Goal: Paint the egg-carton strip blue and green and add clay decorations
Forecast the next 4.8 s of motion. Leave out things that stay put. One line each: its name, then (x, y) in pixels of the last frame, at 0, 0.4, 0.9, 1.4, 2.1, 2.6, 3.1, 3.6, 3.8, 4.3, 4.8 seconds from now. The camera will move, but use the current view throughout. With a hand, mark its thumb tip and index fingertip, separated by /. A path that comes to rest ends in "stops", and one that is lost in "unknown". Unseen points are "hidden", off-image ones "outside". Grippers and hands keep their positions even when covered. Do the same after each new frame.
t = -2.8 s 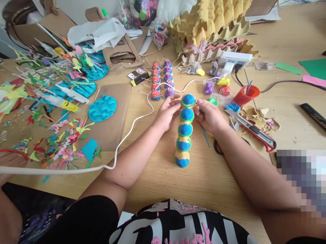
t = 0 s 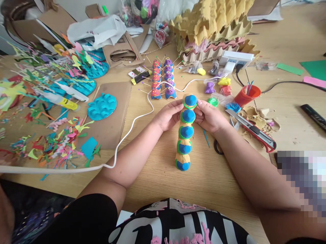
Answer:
thin blue sculpting tool: (206, 139) (206, 139) (206, 139) (206, 139) (206, 139) (206, 139) (206, 139) (206, 139) (206, 139) (203, 128) (203, 112)
left hand: (185, 101)/(187, 100) (182, 97)/(187, 98) (181, 97)/(185, 101) (181, 99)/(187, 100) (182, 99)/(185, 100) (182, 100)/(184, 99) (180, 101)/(184, 102) (185, 108)/(187, 106) (183, 109)/(186, 105) (181, 107)/(182, 104) (182, 106)/(183, 103)
right hand: (198, 99)/(202, 111) (197, 100)/(201, 111) (198, 100)/(201, 111) (197, 101)/(201, 111) (196, 100)/(201, 110) (194, 99)/(201, 111) (196, 99)/(201, 111) (196, 100)/(201, 105) (200, 101)/(203, 101) (207, 135)/(208, 135) (204, 113)/(209, 113)

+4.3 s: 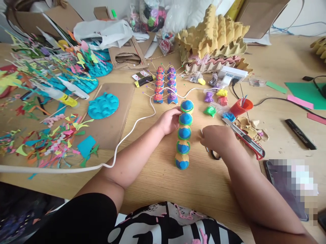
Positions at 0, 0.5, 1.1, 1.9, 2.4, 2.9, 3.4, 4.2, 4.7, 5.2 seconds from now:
thin blue sculpting tool: (202, 134) (204, 120) (211, 113) (205, 112) (207, 114) stops
left hand: (182, 112)/(183, 110) (183, 112)/(184, 109) (183, 112)/(186, 109) (183, 112)/(187, 109) (184, 112)/(187, 110) (185, 111)/(187, 110) (186, 112)/(187, 111) (189, 108)/(187, 111) stops
right hand: (204, 141)/(206, 141) (203, 120)/(207, 120) (209, 108)/(210, 105) (200, 111)/(202, 113) (195, 114)/(197, 115) (192, 116)/(195, 117) (193, 114)/(195, 117) (193, 115)/(195, 116) (193, 114)/(197, 115) (192, 113)/(198, 115)

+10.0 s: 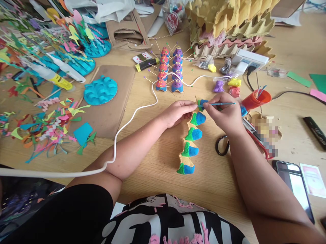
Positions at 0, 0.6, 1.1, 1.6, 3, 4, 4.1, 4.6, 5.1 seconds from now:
thin blue sculpting tool: (220, 104) (219, 104) (221, 103) (221, 103) (224, 101) (225, 101) (223, 101) (224, 101) (227, 100)
left hand: (202, 103)/(197, 109) (202, 107)/(198, 109) (201, 110)/(200, 111) (202, 110)/(202, 110) (201, 114)/(204, 112) stops
right hand: (200, 103)/(209, 106) (198, 104)/(209, 107) (200, 102)/(210, 106) (200, 101)/(211, 104) (203, 99)/(214, 103) (205, 100)/(216, 103) (205, 98)/(217, 102) (203, 100)/(215, 102) (205, 97)/(217, 101)

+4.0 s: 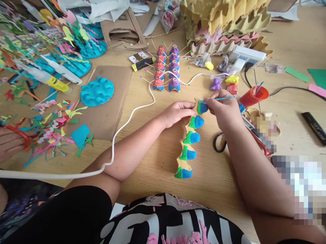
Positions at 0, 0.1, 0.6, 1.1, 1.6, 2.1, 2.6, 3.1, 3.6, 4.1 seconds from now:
left hand: (198, 113)/(202, 112) (198, 113)/(202, 111) (198, 113)/(201, 111) (197, 112)/(200, 111) (197, 112)/(200, 110) (197, 112)/(199, 110) (197, 111)/(198, 110) (197, 111)/(198, 109) (196, 110)/(198, 108) (196, 108)/(197, 106)
right hand: (202, 98)/(212, 101) (202, 96)/(213, 100) (200, 98)/(212, 100) (201, 95)/(213, 99) (200, 98)/(210, 102) (200, 101)/(209, 104) (201, 99)/(211, 102) (200, 99)/(210, 103) (196, 100)/(208, 105) (196, 100)/(207, 104)

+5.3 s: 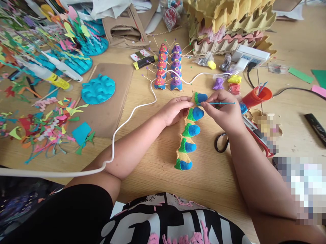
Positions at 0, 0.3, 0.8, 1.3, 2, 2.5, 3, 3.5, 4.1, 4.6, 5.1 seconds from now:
blue and green egg-carton strip: (191, 131) (191, 131) (190, 129) (188, 127) (187, 127) (187, 128) (186, 126) (186, 127) (184, 125) stops
thin blue sculpting tool: (219, 103) (217, 103) (222, 102) (219, 103) (214, 104) (215, 104) (216, 104) (217, 103) (215, 102) (214, 102) (212, 103)
left hand: (197, 103)/(197, 104) (196, 103)/(196, 104) (195, 101)/(196, 100) (191, 100)/(194, 99) (189, 101)/(194, 100) (190, 101)/(193, 100) (188, 100)/(194, 99) (189, 100)/(195, 99) (186, 98)/(191, 98) (187, 99)/(193, 99) (186, 99)/(194, 99)

